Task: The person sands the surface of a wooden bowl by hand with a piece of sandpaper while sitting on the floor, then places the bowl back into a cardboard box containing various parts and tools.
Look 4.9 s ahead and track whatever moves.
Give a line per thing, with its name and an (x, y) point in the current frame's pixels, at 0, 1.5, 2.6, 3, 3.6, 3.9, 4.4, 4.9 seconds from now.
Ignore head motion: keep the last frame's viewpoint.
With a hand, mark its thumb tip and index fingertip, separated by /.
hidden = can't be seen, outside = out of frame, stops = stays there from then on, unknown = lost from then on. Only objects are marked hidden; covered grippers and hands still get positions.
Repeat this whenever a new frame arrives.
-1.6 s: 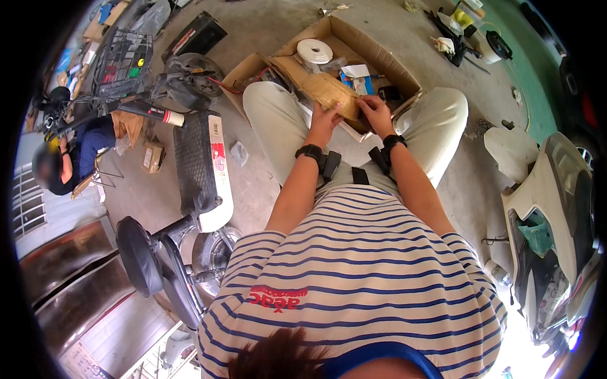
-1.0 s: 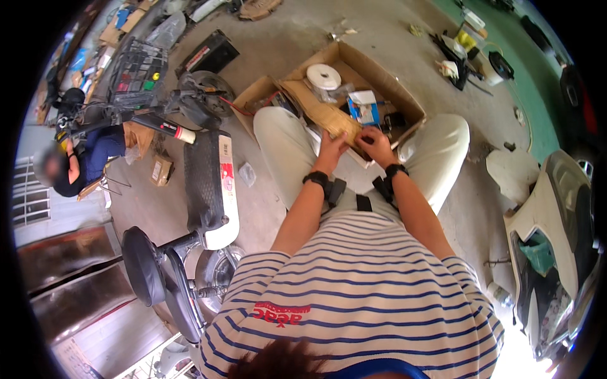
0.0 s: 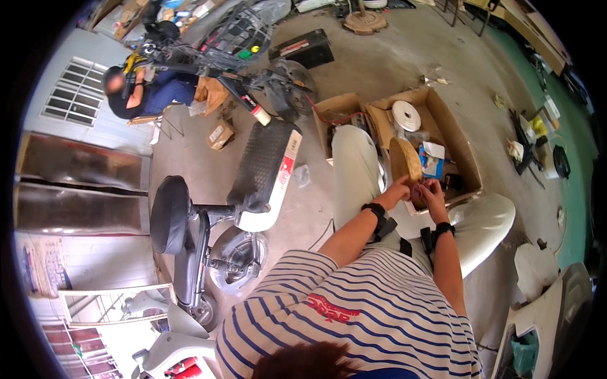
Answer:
shallow tan woven bowl: (405, 166) (413, 173) (419, 176) (418, 176) (419, 176) (418, 178) (421, 178) (416, 176)
maroon sanding cloth: (419, 198) (423, 210) stops
left hand: (408, 192)/(416, 180) (417, 195)/(420, 188) (416, 186)/(419, 180) (415, 183)/(417, 176) (415, 181)/(417, 175) (416, 181)/(418, 176) (418, 186)/(421, 180) (415, 181)/(417, 176)

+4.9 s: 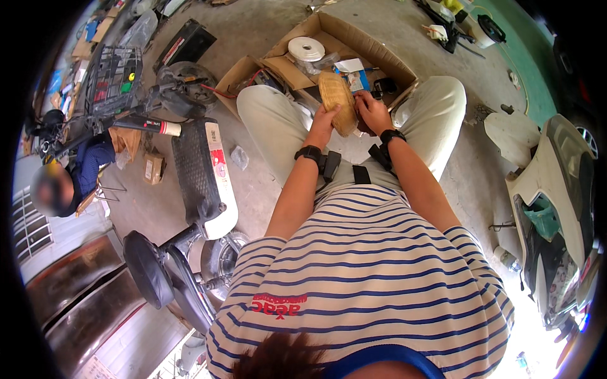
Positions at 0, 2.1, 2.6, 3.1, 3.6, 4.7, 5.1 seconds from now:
shallow tan woven bowl: (338, 99) (335, 95) (330, 82) (325, 88) (317, 94) stops
left hand: (338, 104)/(339, 99) (348, 111)/(347, 106) (346, 114)/(349, 105) (347, 109)/(344, 100) (342, 107)/(340, 103) (338, 110)/(337, 106) (338, 111)/(337, 108)
right hand: (358, 99)/(357, 95) (354, 105)/(356, 103) (353, 98)/(350, 92) (358, 105)/(352, 96) (351, 115)/(346, 94) stops

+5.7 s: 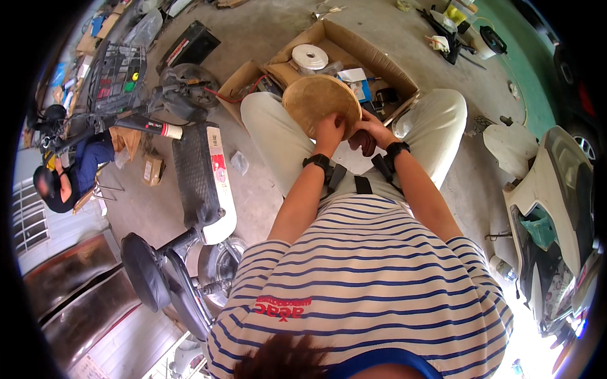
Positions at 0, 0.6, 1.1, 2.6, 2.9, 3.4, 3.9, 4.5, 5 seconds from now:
shallow tan woven bowl: (321, 103) (320, 105) (320, 105) (319, 107) (321, 108) (322, 108) (327, 104) (336, 83) (357, 92)
maroon sanding cloth: (362, 142) (363, 144) (362, 143) (362, 146) (363, 146) (363, 147) (363, 139) (361, 133) (373, 117)
left hand: (344, 120)/(341, 116) (345, 120)/(340, 119) (345, 120)/(341, 114) (343, 115)/(347, 121) (342, 118)/(347, 123) (342, 120)/(342, 131) (338, 120)/(339, 123) (333, 115)/(333, 108) (342, 118)/(335, 104)
right hand: (355, 125)/(348, 107) (353, 130)/(347, 110) (353, 129)/(346, 109) (350, 130)/(348, 107) (351, 132)/(346, 114) (351, 133)/(346, 121) (358, 120)/(353, 110) stops

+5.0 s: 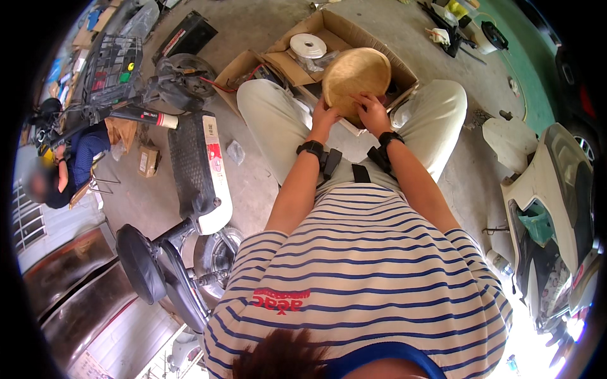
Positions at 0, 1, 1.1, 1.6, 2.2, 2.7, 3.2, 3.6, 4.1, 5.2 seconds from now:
shallow tan woven bowl: (356, 81) (369, 88) (368, 88) (368, 90) (371, 90) (375, 93) (380, 96) (379, 95) (381, 97) (364, 84)
maroon sanding cloth: (372, 106) (363, 116) (363, 117) (366, 121) (365, 121) (365, 121) (366, 123) (366, 123) (365, 121) (365, 127)
left hand: (340, 106)/(333, 93) (339, 106)/(337, 96) (338, 106)/(337, 97) (338, 107)/(339, 101) (341, 108)/(340, 100) (342, 107)/(341, 99) (347, 111)/(345, 99) (347, 110)/(344, 100) (346, 113)/(343, 101) (340, 105)/(335, 100)
right hand: (358, 104)/(354, 95) (360, 99)/(359, 96) (361, 98)/(361, 96) (363, 99)/(363, 98) (358, 105)/(358, 99) (357, 104)/(359, 102) (359, 105)/(361, 103) (359, 106)/(361, 104) (359, 104)/(361, 103) (355, 113)/(355, 113)

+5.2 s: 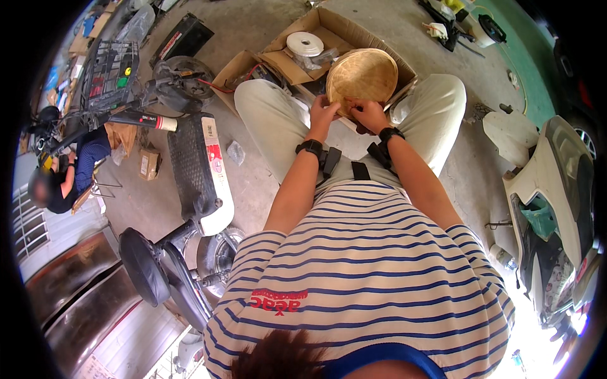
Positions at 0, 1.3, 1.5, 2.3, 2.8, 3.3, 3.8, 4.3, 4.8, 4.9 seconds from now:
shallow tan woven bowl: (361, 81) (351, 83) (358, 82) (367, 109) (347, 84) (350, 82) (363, 88) (361, 99) (346, 86) (346, 87)
maroon sanding cloth: (364, 124) (355, 98) (367, 94) (366, 105) (351, 94) (361, 93) (361, 95) (357, 124) (353, 111) (356, 105)
left hand: (338, 103)/(334, 98) (339, 110)/(339, 103) (345, 111)/(342, 101) (348, 126)/(343, 117) (338, 110)/(330, 102) (339, 110)/(329, 98) (347, 117)/(338, 98) (345, 123)/(343, 111) (336, 113)/(331, 106) (336, 113)/(329, 103)
right hand: (354, 110)/(354, 110) (352, 106)/(361, 85) (349, 110)/(364, 85) (357, 106)/(350, 100) (361, 108)/(355, 100) (358, 101)/(368, 94) (359, 99)/(363, 88) (348, 121)/(343, 115) (365, 98)/(359, 98) (369, 90)/(359, 89)

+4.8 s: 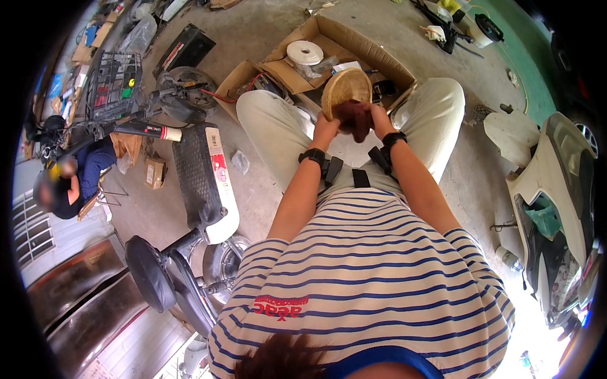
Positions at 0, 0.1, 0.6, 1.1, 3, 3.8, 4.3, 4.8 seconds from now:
shallow tan woven bowl: (346, 94) (346, 96) (346, 96) (336, 93) (326, 106) (359, 115) (353, 113) (345, 118)
maroon sanding cloth: (354, 118) (356, 113) (355, 119) (355, 118) (339, 112) (366, 101) (367, 107) (377, 107)
left hand: (337, 121)/(332, 114) (336, 121)/(330, 112) (340, 116)/(331, 104) (323, 104)/(328, 101) (328, 122)/(332, 113) (355, 115)/(359, 110) (354, 121)/(356, 117) (351, 122)/(351, 116)
right hand: (365, 106)/(359, 106) (368, 98)/(358, 97) (362, 98)/(357, 93) (360, 99)/(351, 99) (349, 111)/(347, 97) (384, 94)/(374, 94) (385, 92)/(374, 95) (390, 94)/(380, 92)

